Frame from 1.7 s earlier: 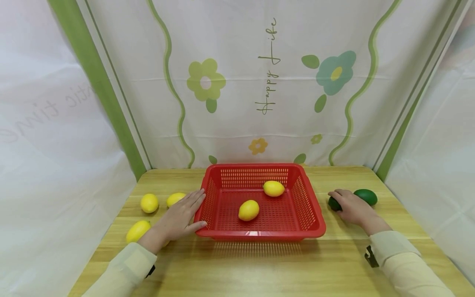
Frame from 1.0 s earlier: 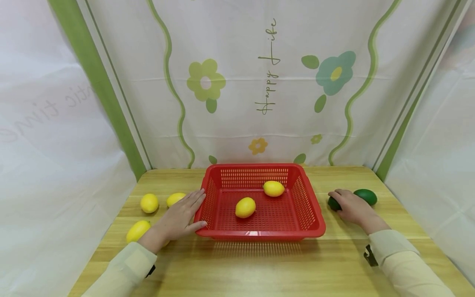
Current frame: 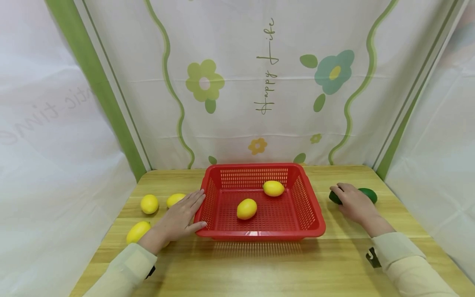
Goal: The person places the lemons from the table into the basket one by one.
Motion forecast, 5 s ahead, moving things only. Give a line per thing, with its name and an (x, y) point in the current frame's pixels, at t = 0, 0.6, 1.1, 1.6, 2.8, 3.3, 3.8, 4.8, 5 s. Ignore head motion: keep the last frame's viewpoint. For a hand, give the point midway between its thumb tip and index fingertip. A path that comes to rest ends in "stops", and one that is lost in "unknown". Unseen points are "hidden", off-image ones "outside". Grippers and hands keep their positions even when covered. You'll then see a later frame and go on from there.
dark green lemon: (336, 197) (334, 190) (332, 183) (330, 178) (313, 179) (301, 180) (293, 183) (282, 192) (280, 192)
right hand: (337, 198) (336, 190) (335, 184) (333, 179) (313, 179) (301, 180) (292, 184) (281, 194) (279, 196)

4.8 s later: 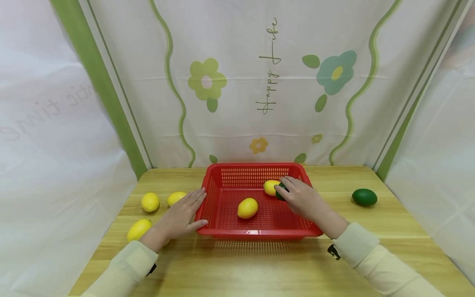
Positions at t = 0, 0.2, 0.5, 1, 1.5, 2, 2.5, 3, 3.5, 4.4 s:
dark green lemon: (282, 191) (281, 192) (278, 195) (277, 196) (276, 196) (276, 198) (268, 201) stops
right hand: (281, 194) (280, 196) (276, 197) (275, 198) (273, 200) (274, 201) (276, 199) (277, 199) (283, 193) (318, 183)

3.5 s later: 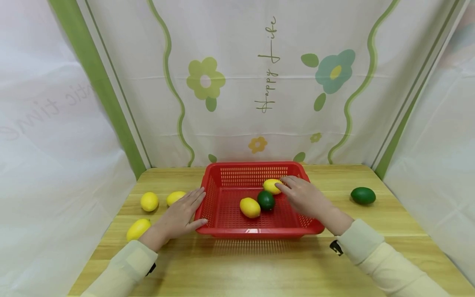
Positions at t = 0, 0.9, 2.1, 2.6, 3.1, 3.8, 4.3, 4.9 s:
right hand: (282, 192) (316, 181) (352, 185) (356, 189) (356, 192) (359, 196) stops

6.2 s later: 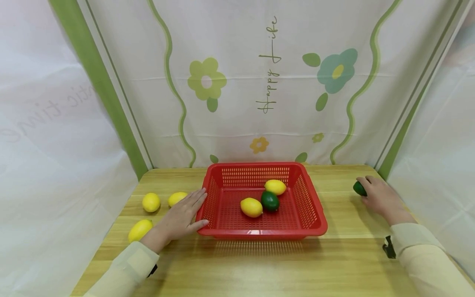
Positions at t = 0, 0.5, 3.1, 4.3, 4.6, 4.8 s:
dark green lemon: (361, 188) (361, 183) (326, 174) (301, 185) (297, 188) (294, 191)
right hand: (363, 189) (364, 184) (327, 176) (301, 188) (296, 192) (294, 194)

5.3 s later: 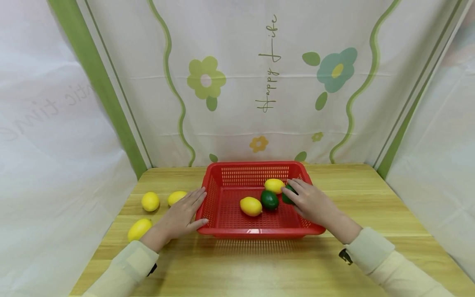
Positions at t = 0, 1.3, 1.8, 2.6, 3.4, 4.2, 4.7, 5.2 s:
dark green lemon: (290, 194) (286, 197) (281, 206) stops
right hand: (288, 199) (287, 201) (288, 201) (297, 196) (314, 203) (316, 210) stops

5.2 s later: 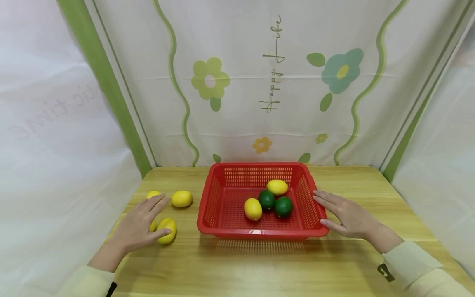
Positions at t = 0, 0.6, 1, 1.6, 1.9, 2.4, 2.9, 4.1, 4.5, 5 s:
yellow lemon: (152, 225) (152, 225) (152, 225) (143, 229) (144, 229) (146, 228) (146, 229) (144, 221) (144, 216) (144, 209)
left hand: (168, 216) (152, 225) (148, 228) (148, 229) (149, 229) (149, 228) (149, 228) (143, 221) (143, 215) (144, 207)

